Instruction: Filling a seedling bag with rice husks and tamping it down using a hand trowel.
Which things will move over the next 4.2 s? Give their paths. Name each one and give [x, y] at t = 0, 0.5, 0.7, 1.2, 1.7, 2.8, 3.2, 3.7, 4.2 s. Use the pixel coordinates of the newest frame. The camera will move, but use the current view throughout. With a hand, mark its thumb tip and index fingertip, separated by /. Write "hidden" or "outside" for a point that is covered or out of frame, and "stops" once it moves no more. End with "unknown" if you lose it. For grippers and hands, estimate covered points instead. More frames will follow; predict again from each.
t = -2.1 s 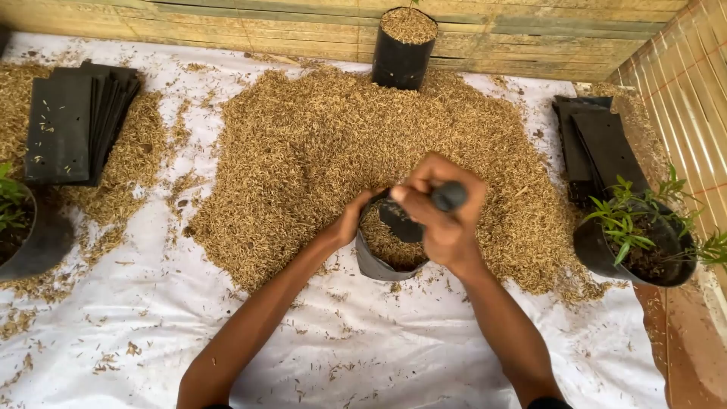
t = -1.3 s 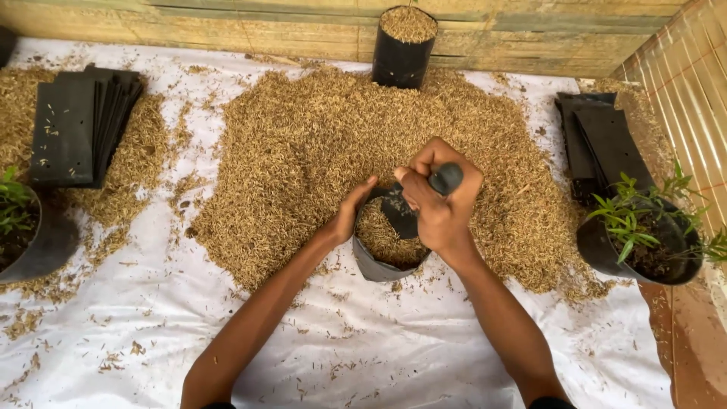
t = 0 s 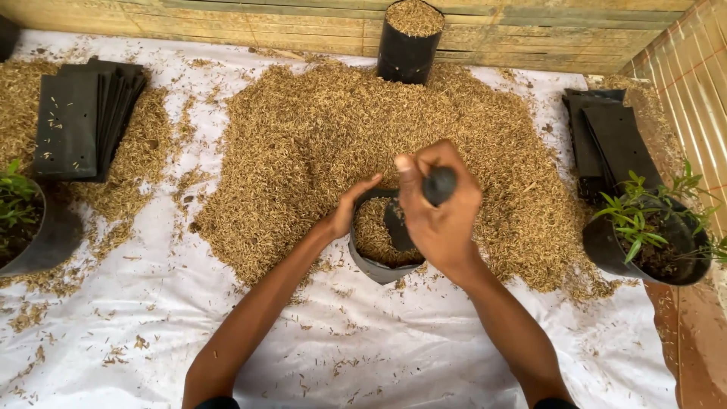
black hand trowel: [416, 209] [425, 212] [423, 209] [401, 218] [407, 208] [444, 203] [448, 208] [458, 199] [448, 202]
open black seedling bag with husks: [387, 236] [386, 237] [383, 239] [382, 241] [392, 233] [404, 239] stops
left hand: [373, 170]/[383, 168] [392, 174]/[399, 177] [396, 192]/[404, 185] [373, 200]/[372, 221] [372, 205]/[371, 219] [378, 208]/[375, 218] [390, 198]/[393, 208] [382, 164]/[414, 183] [390, 163]/[408, 186]
right hand: [407, 162]/[405, 175] [424, 164]/[425, 180] [421, 165]/[416, 169] [396, 175]/[395, 193] [400, 162]/[400, 177] [454, 153]/[457, 176] [455, 156]/[455, 177] [471, 153]/[473, 177] [453, 167]/[460, 195]

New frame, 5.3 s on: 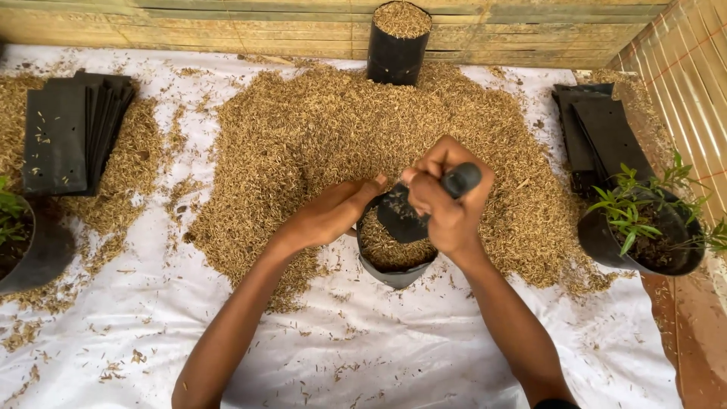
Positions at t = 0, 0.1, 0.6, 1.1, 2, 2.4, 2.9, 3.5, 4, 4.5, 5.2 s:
black hand trowel: [424, 202] [437, 205] [455, 220] [465, 221] [453, 221] [444, 226] [466, 210] [424, 202] [413, 217] [428, 213] [429, 246]
left hand: [384, 182]/[384, 189] [386, 183]/[388, 192] [380, 211]/[387, 198] [397, 236]/[404, 201] [398, 243]/[397, 210] [392, 237]/[392, 215] [392, 212]/[394, 231] [384, 207]/[384, 231] [393, 176]/[396, 180] [381, 191]/[369, 179] [381, 232]/[393, 198]
right hand: [416, 174]/[429, 188] [432, 176]/[446, 194] [446, 200]/[466, 218] [452, 196]/[473, 216] [424, 191]/[439, 214] [420, 194]/[434, 222] [451, 173]/[461, 198] [410, 159]/[422, 184] [399, 182]/[405, 205] [420, 184]/[429, 203] [409, 230]/[421, 248]

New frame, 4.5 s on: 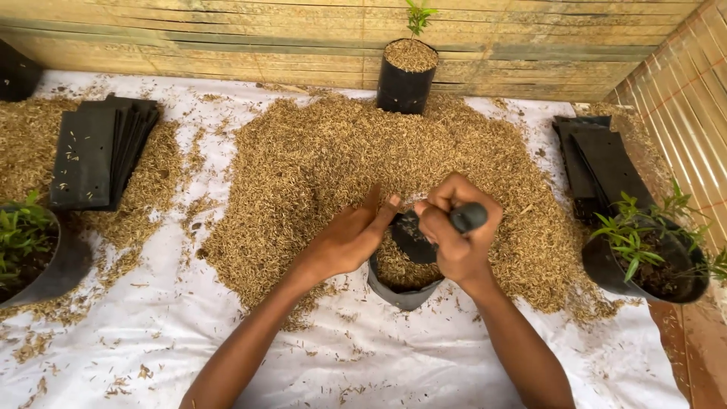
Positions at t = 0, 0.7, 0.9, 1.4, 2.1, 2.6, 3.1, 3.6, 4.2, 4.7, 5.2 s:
black hand trowel: [435, 229] [436, 260] [429, 251] [435, 254] [421, 237] [421, 231] [433, 235] [454, 230] [453, 226] [437, 229] [434, 240]
left hand: [391, 208]/[379, 197] [390, 247]/[401, 215] [384, 251]/[401, 218] [382, 249]/[394, 227] [394, 260]/[398, 219] [394, 265]/[396, 220] [402, 274]/[397, 200] [398, 266]/[395, 204] [401, 259]/[401, 207] [397, 257]/[403, 212] [401, 251]/[415, 215]
right hand: [428, 203]/[436, 221] [418, 244]/[429, 262] [410, 225]/[430, 246] [420, 229]/[431, 249] [398, 214]/[409, 224] [402, 204]/[416, 220] [420, 210]/[430, 226] [444, 202]/[455, 216] [449, 188]/[452, 205] [445, 173]/[449, 186] [422, 212]/[437, 194]

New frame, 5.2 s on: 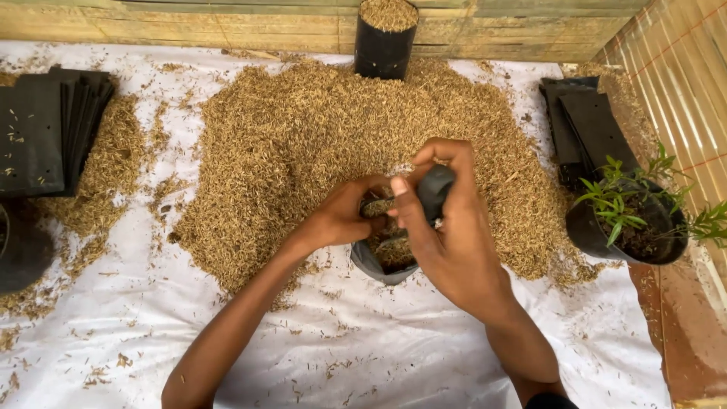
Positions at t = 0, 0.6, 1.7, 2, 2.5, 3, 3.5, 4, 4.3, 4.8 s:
black hand trowel: [411, 214] [417, 215] [441, 213] [457, 204] [437, 203] [416, 203] [429, 196] [529, 144] [501, 143] [393, 156]
left hand: [381, 225]/[395, 188] [384, 224]/[380, 193] [380, 231]/[377, 188] [375, 239]/[371, 193] [383, 237]/[374, 189] [379, 224]/[379, 183] [382, 221]/[388, 181] [381, 223]/[383, 188] [341, 205]/[358, 179] [289, 180]/[312, 162]
right hand: [397, 185]/[413, 164] [420, 166]/[428, 168] [431, 196]/[443, 202] [449, 182]/[461, 186] [430, 179]/[440, 184] [406, 163]/[414, 169] [415, 157]/[423, 158] [553, 105]/[560, 92] [528, 117]/[526, 129] [400, 132]/[411, 139]

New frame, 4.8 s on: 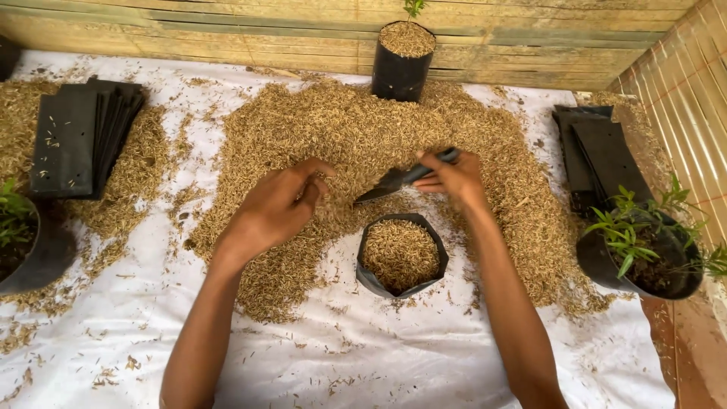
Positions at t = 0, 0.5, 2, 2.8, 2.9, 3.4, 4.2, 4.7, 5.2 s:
black hand trowel: [407, 176] [393, 177] [453, 206] [447, 207] [449, 209] [452, 208] [456, 209] [456, 215] [457, 207]
left hand: [307, 197]/[329, 180] [344, 194]/[341, 146] [364, 246]/[372, 212] [369, 227]/[372, 222] [370, 227]/[373, 224] [374, 222]/[376, 220] [382, 215]/[388, 216] [390, 227]/[389, 207] [390, 220]/[391, 218]
right hand: [415, 154]/[425, 161] [413, 158]/[417, 160] [478, 176]/[469, 169] [478, 176]/[469, 169] [478, 178]/[469, 171] [484, 174]/[476, 168] [484, 177]/[485, 175] [484, 181]/[484, 178] [482, 173]/[484, 168]

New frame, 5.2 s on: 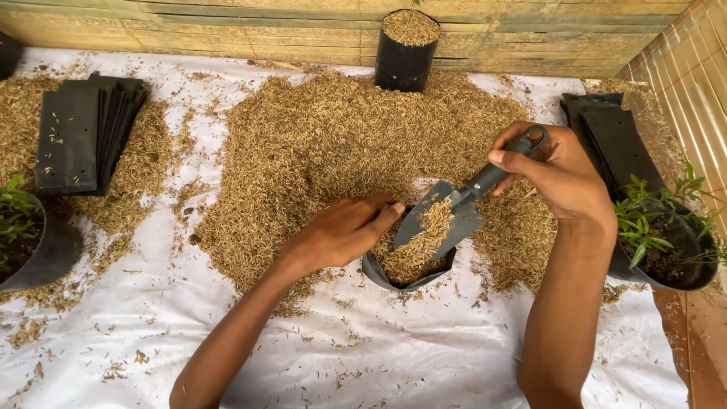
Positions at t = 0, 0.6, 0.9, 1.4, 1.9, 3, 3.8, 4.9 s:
black hand trowel: [465, 198] [440, 211] [447, 221] [441, 201] [459, 214] [425, 200] [434, 215] [447, 214]
left hand: [396, 211]/[397, 210] [390, 171]/[418, 195] [395, 171]/[410, 184] [384, 186]/[386, 194] [377, 193]/[378, 198] [398, 179]/[400, 177] [394, 259]/[406, 188] [392, 258]/[409, 198]
right hand: [491, 162]/[493, 157] [437, 161]/[430, 184] [445, 189]/[439, 194] [425, 162]/[431, 200] [460, 179]/[459, 220] [418, 151]/[415, 172] [421, 166]/[424, 192] [443, 148]/[438, 178]

